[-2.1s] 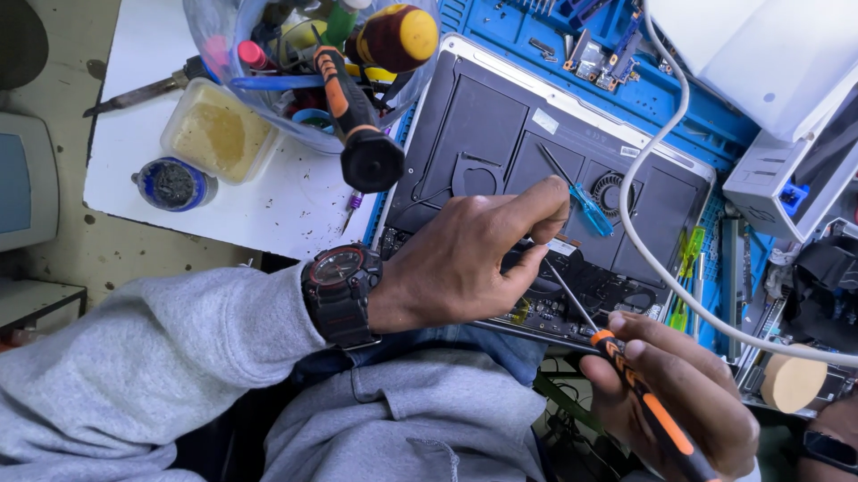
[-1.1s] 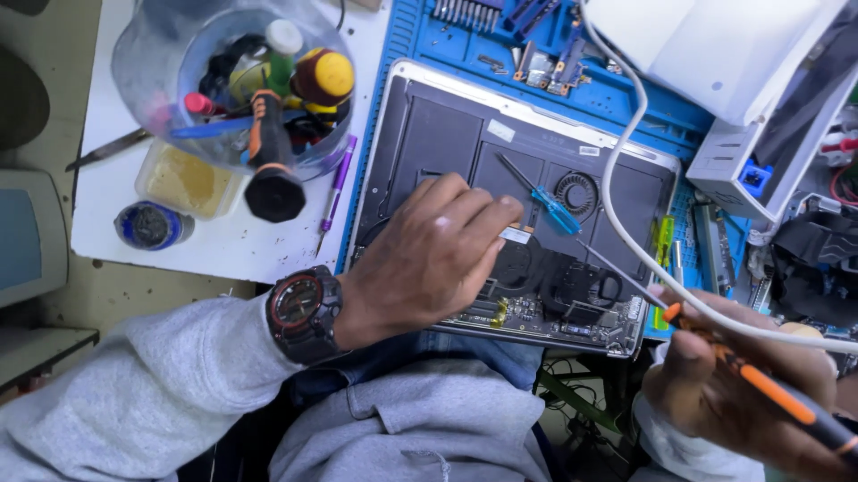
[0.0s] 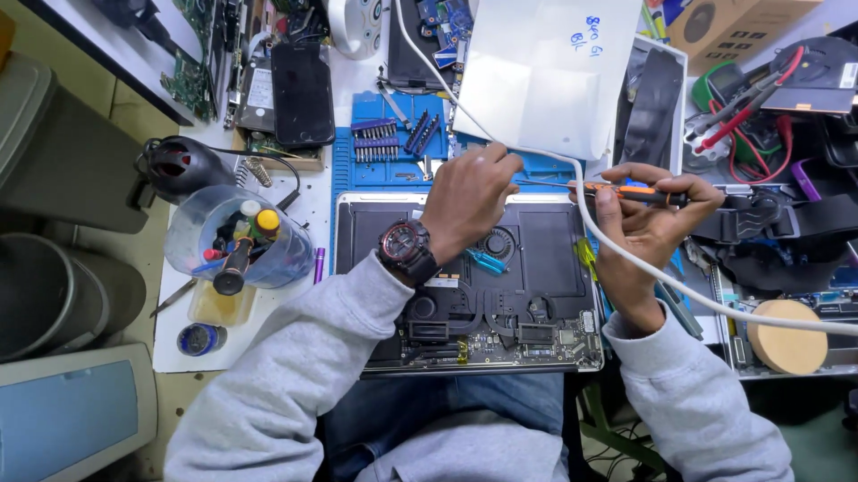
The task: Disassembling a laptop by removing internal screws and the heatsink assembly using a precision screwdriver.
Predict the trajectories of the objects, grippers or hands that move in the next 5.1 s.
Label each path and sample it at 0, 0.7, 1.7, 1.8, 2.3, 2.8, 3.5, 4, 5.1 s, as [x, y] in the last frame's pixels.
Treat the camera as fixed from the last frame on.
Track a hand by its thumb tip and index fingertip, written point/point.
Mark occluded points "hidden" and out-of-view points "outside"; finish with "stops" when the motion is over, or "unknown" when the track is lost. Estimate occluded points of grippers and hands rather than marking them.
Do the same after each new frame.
orange and black precision screwdriver: [610, 191] [616, 192] [606, 193] [613, 208] [552, 364] [402, 282] [389, 279] [394, 286] [394, 277]
left hand: [520, 190]/[510, 177] [475, 164]/[492, 174] [474, 162]/[502, 162] [481, 173]/[504, 175] [428, 335]/[419, 276] [417, 335]/[397, 299] [414, 331]/[388, 302] [417, 329]/[385, 300] [393, 291]/[402, 282]
right hand: [609, 185]/[664, 193] [611, 184]/[664, 193] [601, 188]/[654, 194] [600, 199]/[658, 201] [522, 367]/[528, 329] [405, 282]/[422, 277] [393, 278]/[406, 272] [415, 299]/[406, 277] [429, 277]/[397, 264]

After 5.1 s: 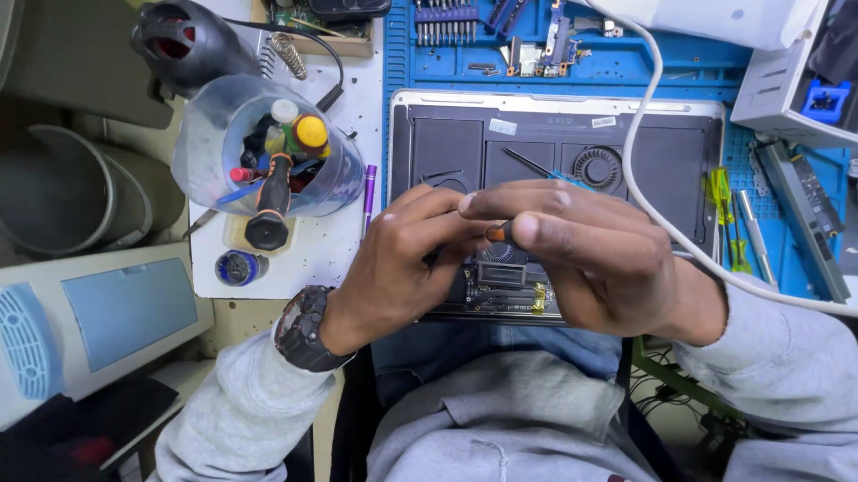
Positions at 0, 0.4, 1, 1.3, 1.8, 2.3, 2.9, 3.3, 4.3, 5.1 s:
orange and black precision screwdriver: [501, 233] [496, 233] [492, 236] [501, 242] [484, 246] [493, 235] [474, 250] [479, 241] [483, 233] [525, 245]
left hand: [473, 233]/[487, 223] [476, 226]/[487, 229] [464, 227]/[488, 236] [458, 235]/[493, 234] [478, 231]/[489, 220] [494, 288]/[485, 154] [493, 284]/[482, 154] [489, 285]/[489, 155] [493, 287]/[489, 158] [490, 283]/[495, 170]
right hand: [546, 232]/[520, 221] [507, 279]/[510, 221] [534, 226]/[508, 231] [486, 300]/[515, 239] [526, 232]/[502, 235] [525, 237]/[526, 209] [481, 246]/[507, 237] [496, 247]/[525, 228] [491, 238]/[506, 227] [532, 242]/[568, 210]

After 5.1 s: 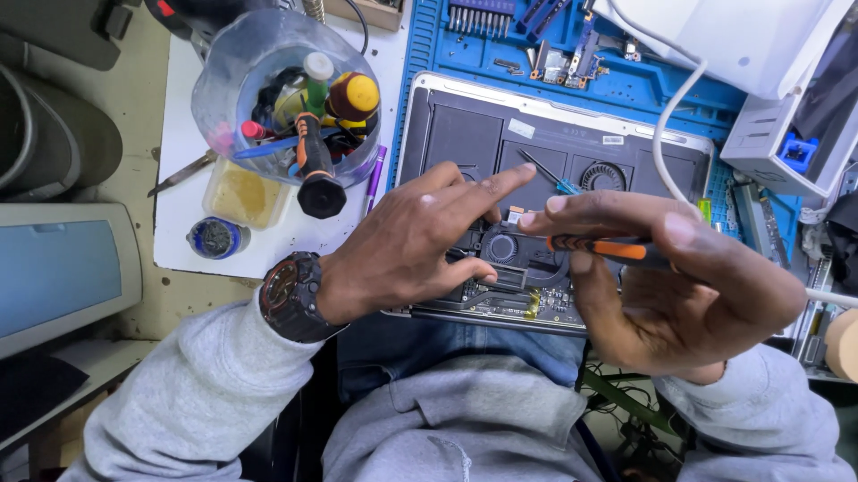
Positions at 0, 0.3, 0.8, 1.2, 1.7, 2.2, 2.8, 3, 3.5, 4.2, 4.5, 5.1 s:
orange and black precision screwdriver: [590, 246] [596, 249] [625, 449] [643, 450] [669, 453] [661, 445] [698, 249] [674, 183] [669, 184] [678, 207] stops
copper heatsink assembly with black top: [536, 268] [536, 268] [536, 268] [536, 268] [536, 268] [536, 268] [536, 268] [536, 268] [536, 268] [545, 266] [546, 265] [562, 255]
left hand: [494, 283]/[527, 167] [508, 248]/[507, 230] [512, 236]/[528, 232] [656, 162]/[677, 160] [630, 57]/[660, 62] [626, 61]/[681, 69] [561, 311]/[599, 223] [543, 311]/[587, 204] [521, 295]/[574, 199] [525, 296]/[572, 211] [527, 293]/[576, 210] [566, 276]/[590, 194]
right hand: [582, 245]/[672, 214] [593, 251]/[704, 228] outside/[633, 430] outside outside outside [740, 278]/[765, 251] [711, 203]/[721, 180] [688, 203]/[694, 185] [596, 303]/[605, 250] [601, 299]/[608, 252] [672, 299]/[628, 267]

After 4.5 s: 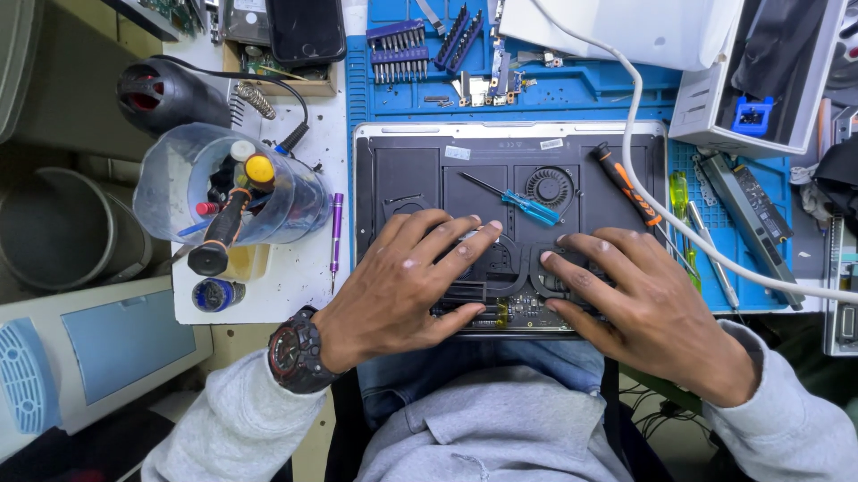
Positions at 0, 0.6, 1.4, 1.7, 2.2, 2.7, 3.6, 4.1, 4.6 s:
copper heatsink assembly with black top: [520, 276] [522, 267] [528, 289] [574, 257] [583, 247] [575, 256] [526, 368] [526, 370] [511, 339]
black laptop cooling fan: [552, 278] [552, 278] [552, 278] [552, 278] [552, 278] [552, 278] [552, 278] [571, 278] [628, 270]
left hand: [480, 308]/[498, 227] [480, 291]/[477, 216] [450, 254]/[466, 229] [455, 263]/[457, 216] [463, 284]/[459, 224] [466, 284]/[461, 218] [504, 347]/[507, 330] [506, 342]/[504, 333] [482, 330]/[487, 305]
right hand: [550, 304]/[547, 259] [601, 296]/[565, 270] [593, 291]/[560, 272] [648, 267]/[628, 245] [658, 251]/[641, 230] [648, 250]/[625, 234] [577, 309]/[565, 249] [582, 291]/[561, 259] [647, 276]/[609, 226]

